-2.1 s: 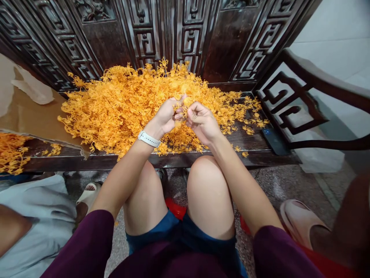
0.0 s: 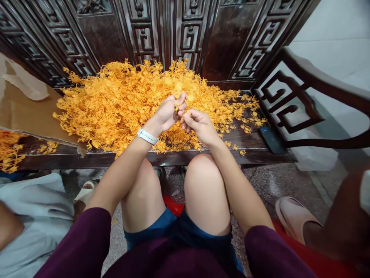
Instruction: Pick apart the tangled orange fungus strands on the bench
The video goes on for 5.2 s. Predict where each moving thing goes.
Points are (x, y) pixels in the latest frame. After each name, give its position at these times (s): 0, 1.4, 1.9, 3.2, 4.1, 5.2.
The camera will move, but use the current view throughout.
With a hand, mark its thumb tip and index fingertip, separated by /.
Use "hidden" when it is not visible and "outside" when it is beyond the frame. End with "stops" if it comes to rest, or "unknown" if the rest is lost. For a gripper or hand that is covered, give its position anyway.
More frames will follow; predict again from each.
orange fungus sprig: (181, 107) (173, 104) (172, 107) (188, 105) (178, 101) (181, 107)
left hand: (186, 94)/(185, 98) (180, 89)/(178, 98) (180, 89)/(179, 99) (201, 105)/(194, 107) (186, 110)/(182, 97) (185, 103)/(185, 107)
right hand: (182, 113)/(183, 122) (188, 126)/(199, 124) (184, 139)/(189, 134) (190, 117)/(194, 119) (189, 128)/(188, 134) (196, 104)/(193, 104)

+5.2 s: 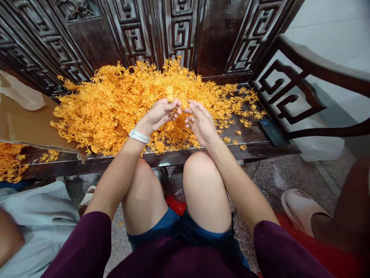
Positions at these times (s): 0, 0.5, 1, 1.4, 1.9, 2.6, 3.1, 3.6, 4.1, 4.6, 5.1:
orange fungus sprig: (175, 107) (178, 105) (178, 106) (170, 104) (171, 101) (182, 111) (185, 113) (190, 113) (170, 97) (167, 95) (177, 101)
left hand: (179, 101)/(179, 106) (192, 112)/(181, 119) (186, 111)/(178, 121) (181, 113)/(175, 121) (179, 91)/(181, 109) (190, 103)/(179, 127) (196, 99)/(186, 116) (193, 91)/(187, 113) (169, 76)/(171, 100) (167, 78)/(173, 95) (183, 97)/(182, 104)
right hand: (189, 102)/(188, 102) (187, 107)/(192, 110) (188, 114)/(192, 116) (195, 118)/(200, 116) (214, 159)/(211, 146) (188, 110)/(190, 111) (188, 113)/(191, 117) (194, 112)/(197, 115) (199, 115)/(200, 120) (223, 129)/(208, 130) (208, 107)/(204, 109)

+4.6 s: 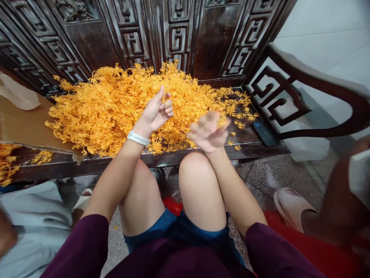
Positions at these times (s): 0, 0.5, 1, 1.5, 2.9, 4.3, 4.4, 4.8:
orange fungus sprig: (165, 97) (175, 103) (183, 112) (185, 114) (168, 111) (186, 117) stops
left hand: (166, 80)/(171, 96) (181, 99)/(179, 105) (189, 118)/(177, 117) (185, 120)/(190, 114) (181, 105)/(169, 111) (181, 125)/(185, 125) (184, 125)/(190, 120) (193, 109)/(184, 119)
right hand: (218, 129)/(205, 130) (205, 108)/(200, 110) (186, 114)/(191, 112) (187, 110)/(187, 119) (202, 125)/(204, 123) (189, 113)/(191, 115) (189, 115)/(192, 114) (187, 121)/(193, 113)

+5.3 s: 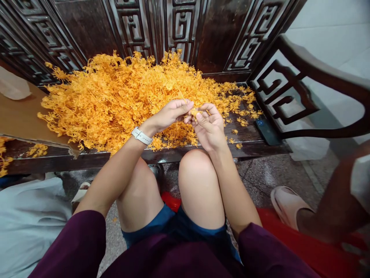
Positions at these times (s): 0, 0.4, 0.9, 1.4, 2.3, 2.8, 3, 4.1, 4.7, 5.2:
orange fungus sprig: (192, 112) (190, 113) (189, 113) (190, 113) (191, 110) (188, 108) (189, 109) (188, 113) (184, 108) (185, 111)
left hand: (198, 101)/(189, 114) (199, 105)/(185, 118) (196, 102)/(184, 117) (202, 100)/(187, 117) (195, 95)/(188, 110) (196, 106)/(191, 111) (198, 104)/(190, 113) (200, 110)/(188, 118) (190, 93)/(186, 104) (190, 102)/(186, 110)
right hand: (195, 115)/(201, 110) (191, 112)/(190, 117) (187, 116)/(189, 113) (192, 114)/(194, 114) (193, 114)/(197, 110) (192, 112)/(194, 113) (194, 111)/(196, 113) (191, 117)/(191, 124) (186, 124)/(186, 125) (214, 107)/(203, 107)

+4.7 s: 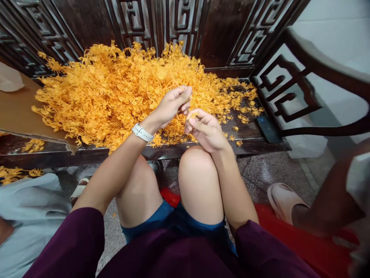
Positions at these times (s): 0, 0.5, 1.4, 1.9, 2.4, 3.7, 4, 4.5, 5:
orange fungus sprig: (186, 103) (187, 106) (190, 116) (179, 99) (195, 104) (172, 94) (181, 98) (191, 112) (195, 115)
left hand: (192, 87)/(188, 99) (192, 97)/(188, 105) (198, 121)/(190, 128) (188, 94)/(169, 106) (207, 104)/(193, 115) (182, 81)/(178, 93) (196, 99)/(191, 102) (198, 117)/(197, 116) (203, 122)/(199, 122)
right hand: (189, 119)/(188, 121) (217, 102)/(205, 103) (210, 106)/(214, 110) (208, 107)/(213, 109) (201, 109)/(204, 108) (225, 109)/(207, 112) (219, 103)/(210, 106) (201, 109)/(202, 113) (202, 118)/(202, 119)

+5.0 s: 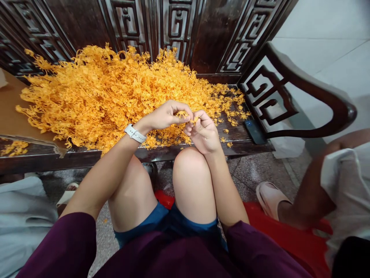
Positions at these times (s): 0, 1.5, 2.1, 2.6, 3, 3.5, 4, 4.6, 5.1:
orange fungus sprig: (188, 117) (190, 119) (191, 129) (174, 101) (185, 111) (183, 114) (191, 115) (179, 107) (185, 110)
left hand: (196, 123)/(192, 123) (190, 126)/(189, 116) (191, 135)/(185, 138) (181, 97)/(175, 102) (196, 109)/(188, 112) (193, 87)/(195, 106) (198, 121)/(193, 120) (189, 102)/(179, 107) (196, 113)/(190, 103)
right hand: (195, 119)/(195, 121) (196, 113)/(193, 119) (198, 124)/(197, 130) (221, 110)/(203, 109) (206, 111)/(197, 115) (180, 120)/(185, 117) (195, 113)/(196, 120) (192, 115)/(190, 113) (183, 119)/(184, 118)

